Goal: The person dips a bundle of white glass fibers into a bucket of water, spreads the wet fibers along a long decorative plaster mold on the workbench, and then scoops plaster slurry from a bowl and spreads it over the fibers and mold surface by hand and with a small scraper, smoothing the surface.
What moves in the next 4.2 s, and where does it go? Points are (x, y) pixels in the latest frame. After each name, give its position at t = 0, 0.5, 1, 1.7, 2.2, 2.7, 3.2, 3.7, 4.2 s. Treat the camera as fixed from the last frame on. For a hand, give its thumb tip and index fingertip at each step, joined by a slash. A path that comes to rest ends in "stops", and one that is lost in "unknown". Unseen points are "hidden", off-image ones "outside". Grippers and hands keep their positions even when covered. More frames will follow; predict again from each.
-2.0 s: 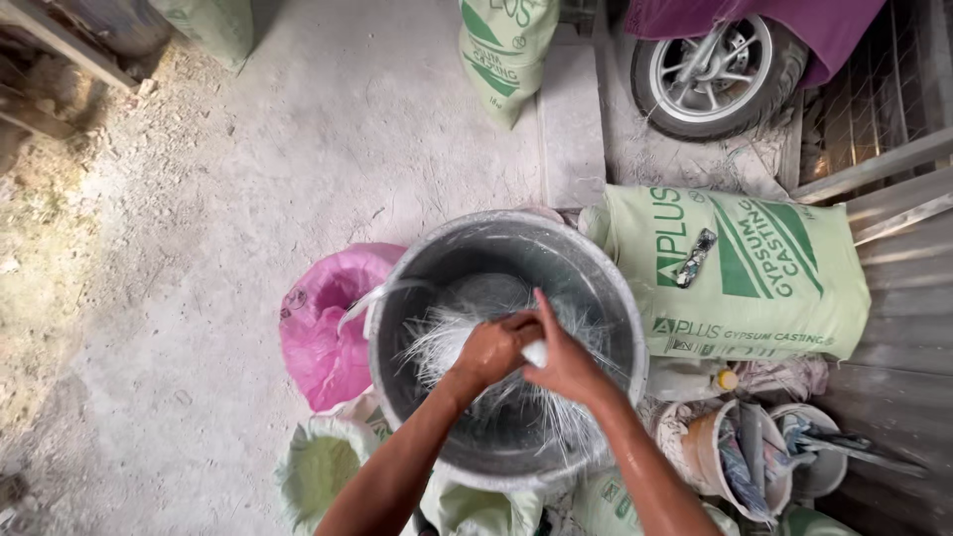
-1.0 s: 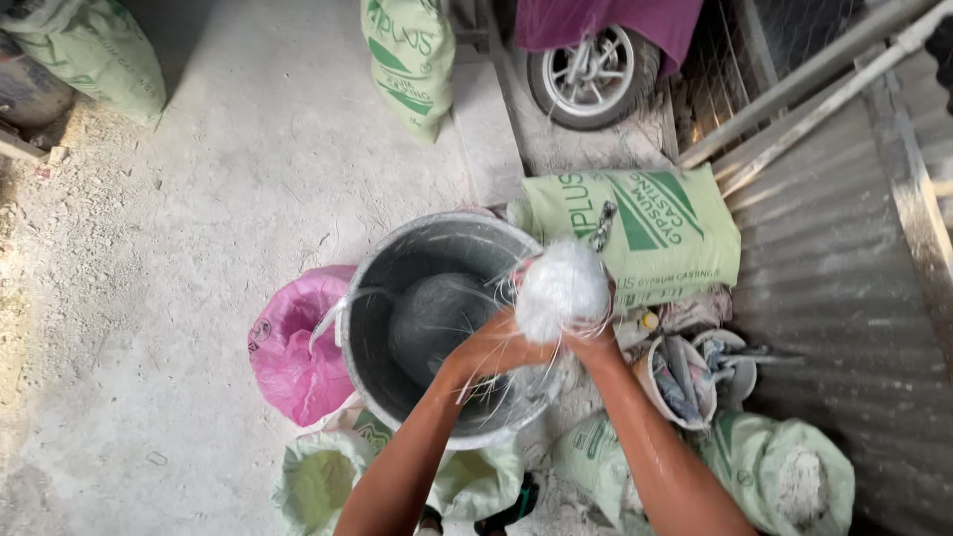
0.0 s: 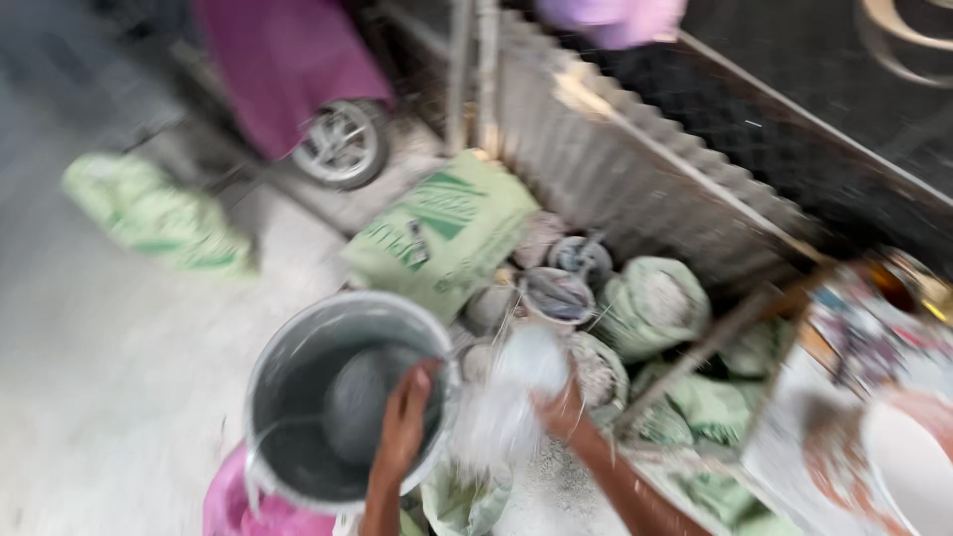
bundle of white glass fibers: (514, 387) outside outside outside outside outside outside outside outside
left hand: (424, 376)/(437, 364) outside outside outside outside (899, 535)/(890, 509) outside (834, 522)/(824, 502) outside
right hand: (527, 383)/(550, 345) outside outside outside outside outside outside outside outside

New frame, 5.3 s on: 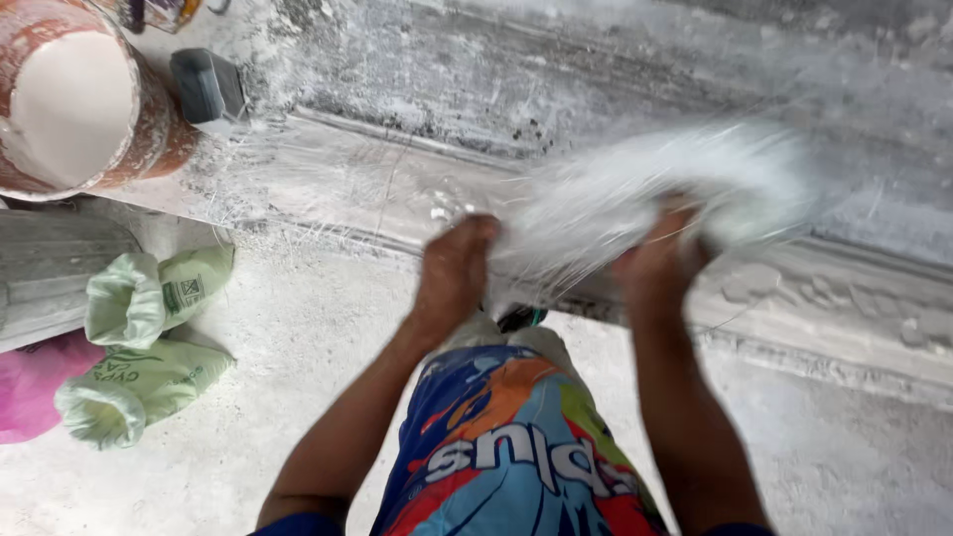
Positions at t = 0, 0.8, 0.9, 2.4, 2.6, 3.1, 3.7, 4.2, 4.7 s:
bundle of white glass fibers: (663, 186) (864, 251) (791, 263) outside (842, 274) outside (897, 279) outside outside
left hand: (485, 234)/(494, 227) (468, 230)/(465, 203) (486, 236)/(476, 206) (557, 260)/(543, 239) (671, 295)/(655, 263) (647, 265)/(617, 242) (736, 306)/(736, 278) (735, 299)/(711, 269) (691, 286)/(671, 269)
right hand: (695, 202)/(687, 191) (921, 286)/(885, 243) (854, 298)/(826, 262) outside (887, 279)/(863, 273) outside outside/(925, 277) outside outside

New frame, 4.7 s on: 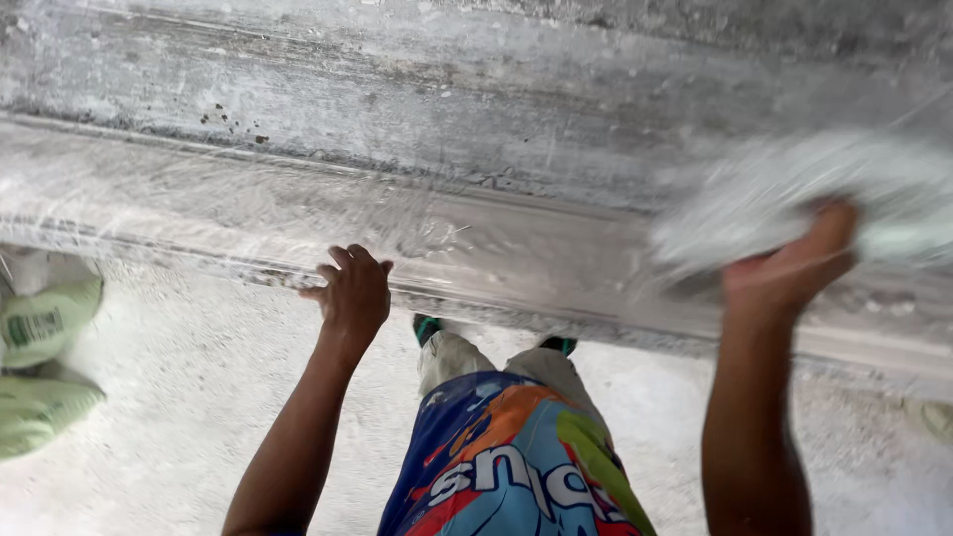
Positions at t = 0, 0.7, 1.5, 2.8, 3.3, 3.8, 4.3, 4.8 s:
bundle of white glass fibers: (812, 191) (801, 194) (688, 273) (737, 285) (882, 283) outside outside outside
left hand: (390, 254)/(376, 240) (408, 274)/(368, 255) (610, 320)/(605, 330) (676, 349)/(678, 330) (713, 329)/(686, 296) (654, 296)/(619, 274) (716, 309)/(707, 299) (797, 335)/(791, 336)
right hand: (820, 205)/(800, 191) (816, 194)/(797, 187) (727, 282)/(719, 277) (783, 293)/(749, 271) (904, 281)/(874, 276) outside outside outside

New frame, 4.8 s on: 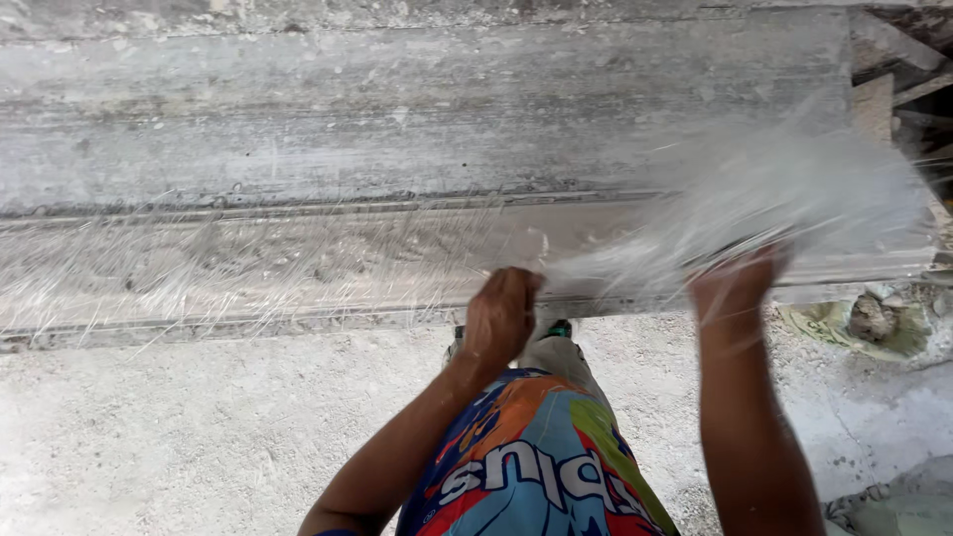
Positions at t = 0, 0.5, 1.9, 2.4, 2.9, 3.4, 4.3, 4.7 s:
bundle of white glass fibers: (759, 208) (690, 235) outside outside (916, 203) outside outside outside
left hand: (527, 282)/(528, 283) (586, 305)/(594, 293) (575, 277)/(563, 282) (644, 264)/(636, 267) (715, 273)/(718, 279) (803, 265)/(781, 244) (751, 252)/(738, 257) (849, 274)/(838, 282)
right hand: (792, 224)/(750, 189) (736, 232)/(694, 213) outside outside (900, 206)/(855, 202) (933, 212)/(907, 198) outside outside/(935, 198)

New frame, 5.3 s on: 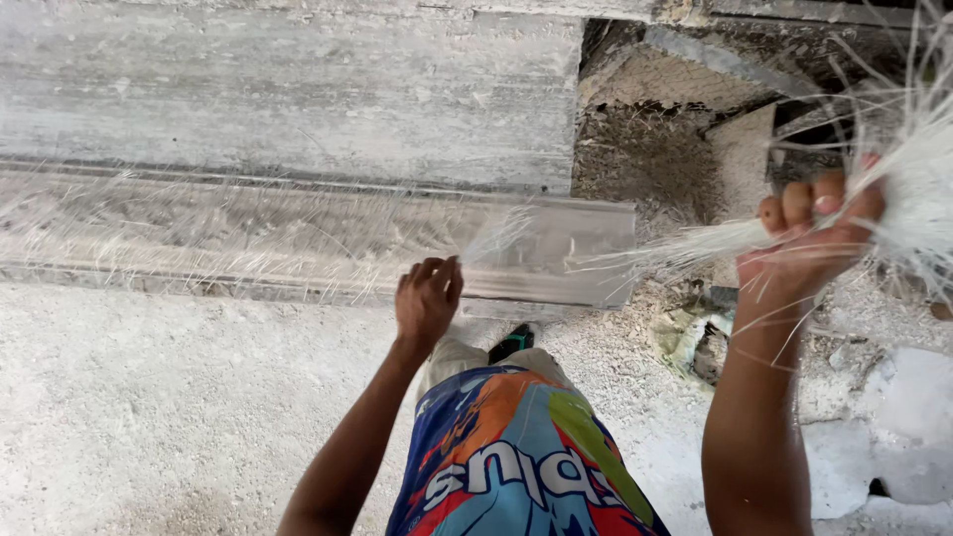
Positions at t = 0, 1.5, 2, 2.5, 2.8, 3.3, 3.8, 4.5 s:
bundle of white glass fibers: (871, 216) outside (905, 273) (800, 274) outside (951, 378) (863, 305) (888, 232)
left hand: (455, 269)/(452, 267) (577, 226)/(565, 239) (627, 266)/(623, 272) (650, 306)/(644, 291) (593, 285)/(577, 285) (557, 284)/(545, 277) (503, 268)/(492, 238) (506, 281)/(501, 281)
right hand: (875, 179)/(837, 198) outside (855, 264)/(855, 242) (777, 279)/(768, 268) outside/(951, 307) outside/(912, 358) (851, 289)/(857, 269) (919, 212)/(893, 209)

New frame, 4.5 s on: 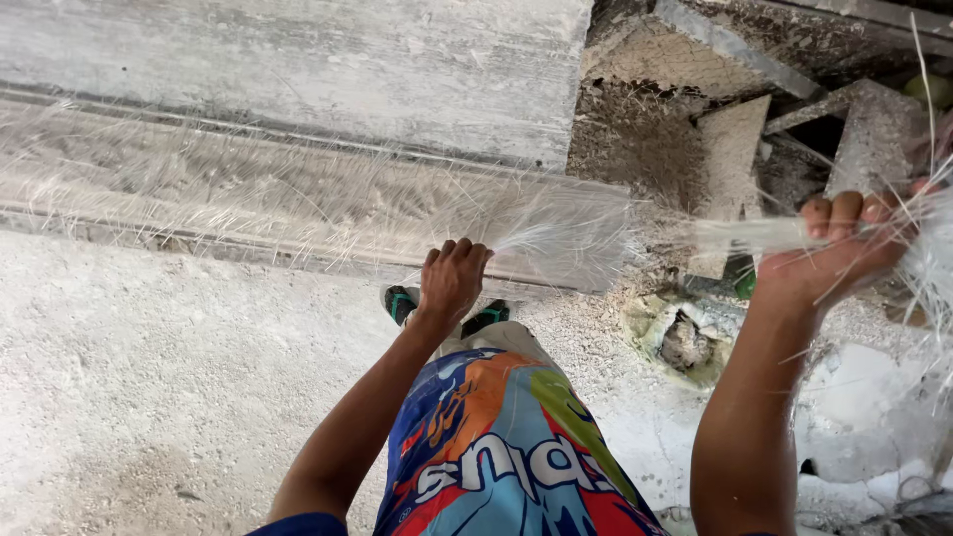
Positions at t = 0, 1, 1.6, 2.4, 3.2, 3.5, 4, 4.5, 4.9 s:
bundle of white glass fibers: (879, 231) (567, 150) (398, 133) (181, 3) outside outside outside outside outside
left hand: (492, 252)/(487, 252) (417, 242)/(429, 239) (165, 156)/(120, 121) outside outside outside outside outside outside
right hand: (913, 213)/(887, 208) (553, 131)/(548, 111) (393, 118)/(392, 91) outside outside outside outside outside outside

